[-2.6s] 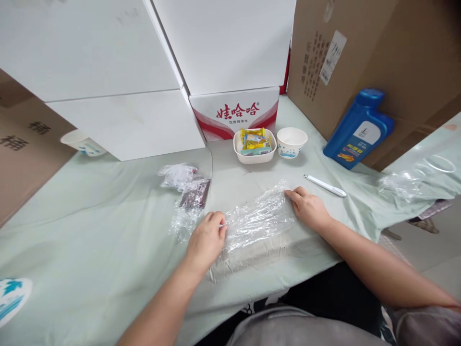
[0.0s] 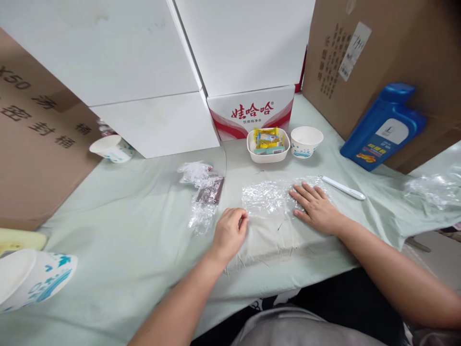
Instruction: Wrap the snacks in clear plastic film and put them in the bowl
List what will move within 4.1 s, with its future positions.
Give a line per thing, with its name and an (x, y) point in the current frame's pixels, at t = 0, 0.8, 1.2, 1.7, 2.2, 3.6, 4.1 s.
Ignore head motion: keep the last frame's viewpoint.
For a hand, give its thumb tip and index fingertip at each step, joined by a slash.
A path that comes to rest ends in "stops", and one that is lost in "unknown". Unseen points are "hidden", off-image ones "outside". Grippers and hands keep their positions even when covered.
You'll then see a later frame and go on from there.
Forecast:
clear plastic film sheet: (277, 198) (270, 207) (266, 204) (269, 212) (270, 214) (267, 212) (262, 209)
left hand: (243, 218)/(247, 220) (237, 228)/(242, 233) (234, 219)/(236, 222) (233, 213)/(233, 212) (231, 214)/(232, 211) (274, 257)/(283, 234) (267, 247)/(275, 231)

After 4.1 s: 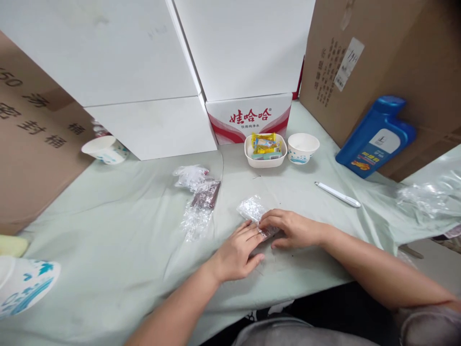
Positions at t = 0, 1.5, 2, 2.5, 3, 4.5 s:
clear plastic film sheet: (258, 215) (264, 231) (256, 224) (295, 139) (290, 137) hidden
clear plastic film sheet: (200, 210) (200, 210) (200, 210) (200, 210) (200, 210) (227, 204)
dark brown snack packets: (206, 195) (206, 195) (206, 195) (206, 195) (206, 195) (229, 202)
left hand: (262, 255)/(271, 238) (261, 244)/(264, 243) (252, 234)/(257, 235) (252, 235)/(256, 232) (250, 234)/(255, 230) (224, 217)/(232, 210)
right hand: (273, 247)/(259, 231) (263, 218)/(264, 216) (262, 237)/(258, 238) (298, 137)/(296, 138) (283, 136)/(293, 141) (289, 195)/(286, 188)

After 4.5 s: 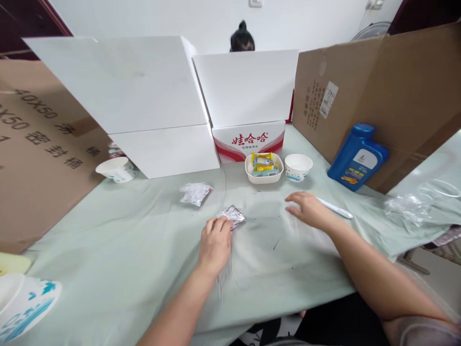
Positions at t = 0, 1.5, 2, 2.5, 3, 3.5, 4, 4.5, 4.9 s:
clear plastic film sheet: (230, 218) (251, 227) (257, 221) (254, 246) (256, 247) (262, 251) (262, 251) (267, 243) (262, 248)
dark brown snack packets: (232, 216) (255, 227) (260, 219) (260, 231) (258, 232) (264, 219) (261, 174) (249, 165) (251, 165)
left hand: (227, 231)/(235, 224) (225, 224)/(226, 224) (245, 239)/(249, 224) (261, 288)/(256, 287) (254, 261)/(257, 227) (256, 278)/(251, 225) (257, 282)/(255, 235) stops
right hand: (287, 207)/(285, 201) (273, 220)/(268, 219) (280, 227)/(273, 213) (281, 254)/(293, 247) (266, 242)/(257, 225) (271, 219)/(269, 211) (262, 182)/(263, 172) (247, 156)/(253, 158) (260, 206)/(258, 203)

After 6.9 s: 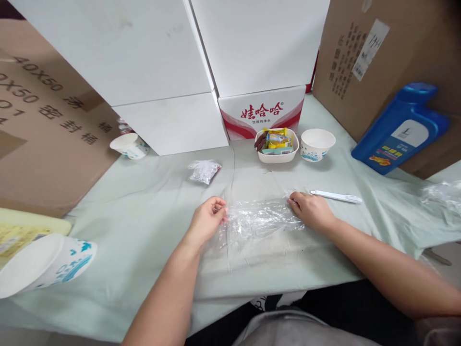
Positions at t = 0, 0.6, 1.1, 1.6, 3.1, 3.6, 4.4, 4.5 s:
clear plastic film sheet: (259, 219) (265, 210) (260, 213) (265, 212) (264, 212) (267, 215) (273, 214) (274, 216)
left hand: (232, 208)/(226, 206) (234, 215)/(232, 203) (226, 220)/(222, 203) (267, 241)/(269, 215) (225, 197)/(219, 196) (247, 222)/(253, 215) (250, 247)/(246, 243) (249, 247)/(246, 245)
right hand: (290, 200)/(293, 203) (300, 193)/(302, 194) (294, 193)/(296, 194) (298, 188)/(300, 190) (301, 187)/(300, 186) (292, 209)/(287, 206) (326, 222)/(316, 224) (329, 225)/(320, 224)

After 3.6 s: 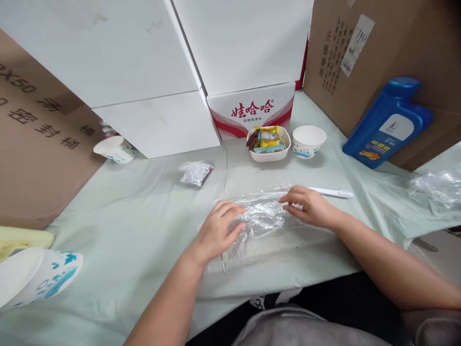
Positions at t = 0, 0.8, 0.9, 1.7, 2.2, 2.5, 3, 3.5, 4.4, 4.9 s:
clear plastic film sheet: (261, 214) (266, 214) (267, 215) (261, 217) (258, 215) (259, 214) (264, 214) (287, 228) (275, 218) (274, 220)
left hand: (241, 224)/(246, 215) (245, 248)/(240, 245) (244, 248)/(240, 247) (230, 250)/(231, 253) (223, 216)/(223, 217) (224, 211)/(223, 211) (242, 218)/(244, 210) (279, 269)/(291, 245) (274, 261)/(284, 241) (274, 250)/(283, 239)
right hand: (285, 207)/(280, 205) (319, 219)/(309, 221) (322, 222)/(314, 221) (304, 229)/(306, 234) (293, 202)/(291, 202) (289, 200)/(292, 200) (295, 203)/(295, 206) (309, 228)/(294, 228) (281, 213)/(267, 212) (281, 213)/(266, 216)

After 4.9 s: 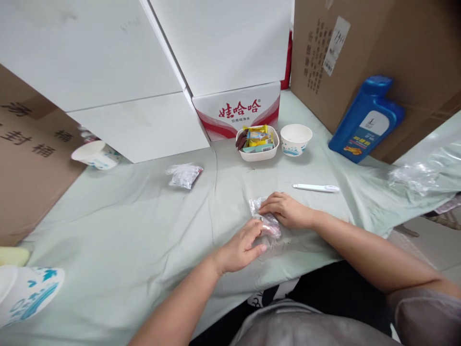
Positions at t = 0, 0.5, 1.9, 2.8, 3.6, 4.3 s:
clear plastic film sheet: (265, 218) (265, 222) (262, 219) (256, 214) (262, 125) hidden
snack bundled in crumpled film: (184, 176) (184, 176) (184, 176) (184, 176) (184, 176) (192, 182)
left hand: (266, 248)/(274, 236) (258, 243)/(255, 223) (251, 221)/(252, 218) (251, 226)/(251, 215) (252, 229)/(253, 219) (229, 215)/(234, 212)
right hand: (272, 211)/(258, 215) (271, 215)/(259, 217) (267, 209)/(262, 207) (266, 213)/(258, 215) (256, 124)/(262, 123) (204, 183)/(197, 182)

